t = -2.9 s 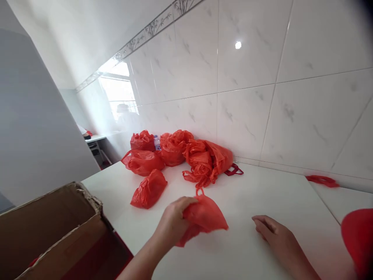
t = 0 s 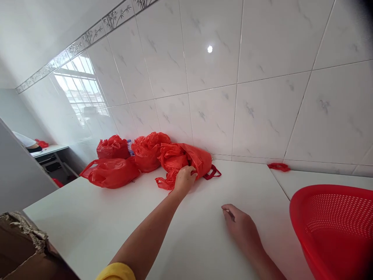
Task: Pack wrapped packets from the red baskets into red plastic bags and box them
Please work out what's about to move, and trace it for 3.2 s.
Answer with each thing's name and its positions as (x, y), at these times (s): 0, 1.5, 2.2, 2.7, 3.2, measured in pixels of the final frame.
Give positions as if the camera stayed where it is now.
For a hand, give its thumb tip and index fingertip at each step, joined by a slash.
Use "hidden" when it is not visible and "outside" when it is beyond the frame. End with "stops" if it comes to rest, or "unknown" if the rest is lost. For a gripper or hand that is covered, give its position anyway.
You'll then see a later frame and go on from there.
empty red plastic bag: hidden (198, 189) (212, 210) (200, 202) (221, 217)
left hand: (195, 175)/(197, 175) (193, 165)/(192, 152) (204, 208)/(208, 197) (195, 214)/(194, 214) (226, 242)/(219, 243)
right hand: (225, 211)/(221, 213) (211, 224)/(208, 227) (243, 227)/(243, 215) unknown

